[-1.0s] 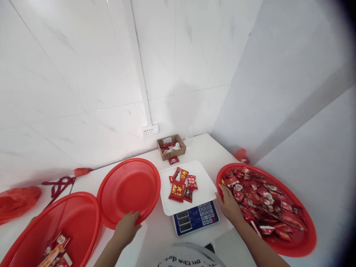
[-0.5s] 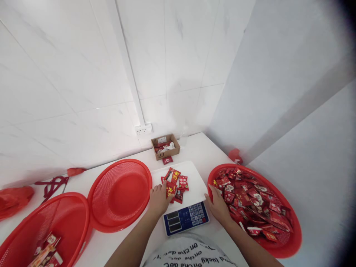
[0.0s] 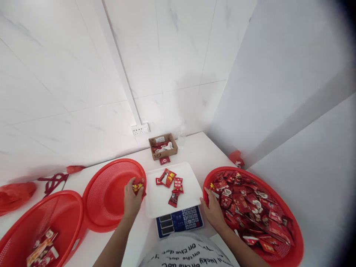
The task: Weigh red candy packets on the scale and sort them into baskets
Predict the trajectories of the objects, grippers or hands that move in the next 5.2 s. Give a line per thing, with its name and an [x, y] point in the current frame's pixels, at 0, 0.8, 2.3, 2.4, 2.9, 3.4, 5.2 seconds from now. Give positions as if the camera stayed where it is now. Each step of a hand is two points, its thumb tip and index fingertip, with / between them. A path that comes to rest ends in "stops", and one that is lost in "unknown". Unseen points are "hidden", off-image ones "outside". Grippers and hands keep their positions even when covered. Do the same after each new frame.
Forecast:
red and orange candy packet: [169, 177] [175, 178] [129, 187] [129, 187] [129, 187] [129, 187] hidden
red candy packet with white characters: [178, 184] [178, 184] [178, 184] [178, 184] [178, 184] [186, 185] [138, 187]
small dark red candy packet: [174, 198] hidden [174, 198] [174, 194] [172, 188] hidden hidden
left hand: [140, 186]/[135, 178] [187, 195]/[181, 177] [176, 200]/[172, 186] [173, 198]/[176, 189] [169, 191]/[176, 191] [188, 192]/[190, 184] [131, 191]/[127, 187]

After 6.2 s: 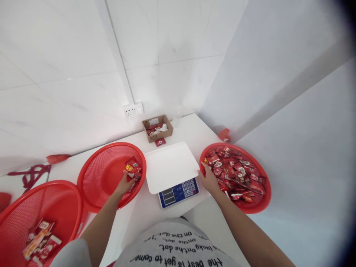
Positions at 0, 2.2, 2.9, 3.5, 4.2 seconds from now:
red candy packet with yellow characters: hidden hidden hidden [184, 159] [174, 156]
dark red candy packet with white logo: hidden hidden hidden [189, 160] [177, 166]
right hand: [200, 170]/[201, 162] [205, 173]/[202, 163] [212, 168]/[206, 161] [194, 165]/[192, 155] [200, 178]/[197, 167]

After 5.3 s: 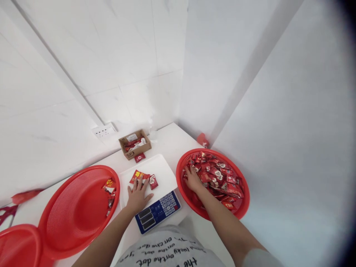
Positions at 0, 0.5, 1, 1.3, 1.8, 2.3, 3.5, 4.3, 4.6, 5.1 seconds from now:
small orange-red candy packet: [124, 191] [124, 191] [124, 191] [124, 191] [124, 191] [124, 191] [124, 191] [133, 180] stops
red candy packet with yellow characters: [137, 177] [138, 176] [139, 176] [137, 178] [135, 178] [136, 177] [146, 173] [151, 175] stops
dark red candy packet with white logo: [152, 181] [152, 181] [152, 181] [152, 181] [139, 188] hidden [151, 188] [152, 190] hidden hidden
red candy packet with white characters: hidden hidden [173, 176] [163, 179] [156, 188] [155, 182] hidden hidden hidden hidden
left hand: [150, 192]/[148, 179] [151, 193]/[148, 179] [152, 194]/[148, 178] [149, 196]/[142, 178] [154, 192]/[149, 176] [148, 194]/[153, 179] [154, 192]/[154, 177] [156, 186]/[151, 173] [156, 188]/[151, 173] [156, 190]/[152, 175]
right hand: [186, 179]/[185, 168] [186, 184]/[183, 181] [174, 176]/[175, 172] [160, 180]/[160, 178] [167, 184]/[164, 176] [174, 189]/[173, 179] stops

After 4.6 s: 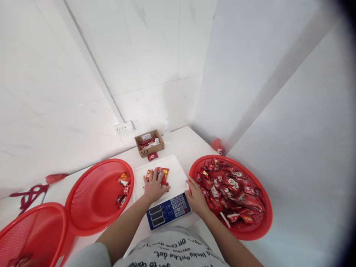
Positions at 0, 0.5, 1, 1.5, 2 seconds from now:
left hand: [168, 186]/[163, 172] [167, 188]/[164, 173] [164, 186]/[161, 173] [152, 189]/[147, 178] [153, 188]/[151, 180]

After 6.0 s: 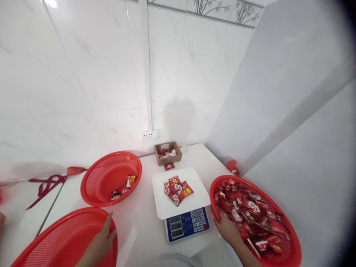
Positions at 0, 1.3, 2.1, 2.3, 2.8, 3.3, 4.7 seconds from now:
round red plastic basket: hidden [94, 236] [118, 220] [121, 215] [132, 197] stops

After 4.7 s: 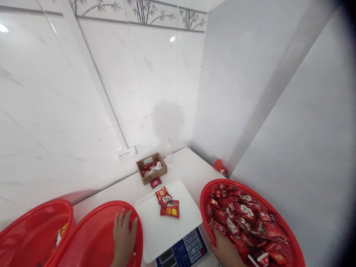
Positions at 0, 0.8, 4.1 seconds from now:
left hand: [133, 219]/[131, 212] [172, 213]/[172, 200] unknown
right hand: [213, 242]/[211, 227] [214, 243]/[210, 227] [186, 195]/[185, 196]

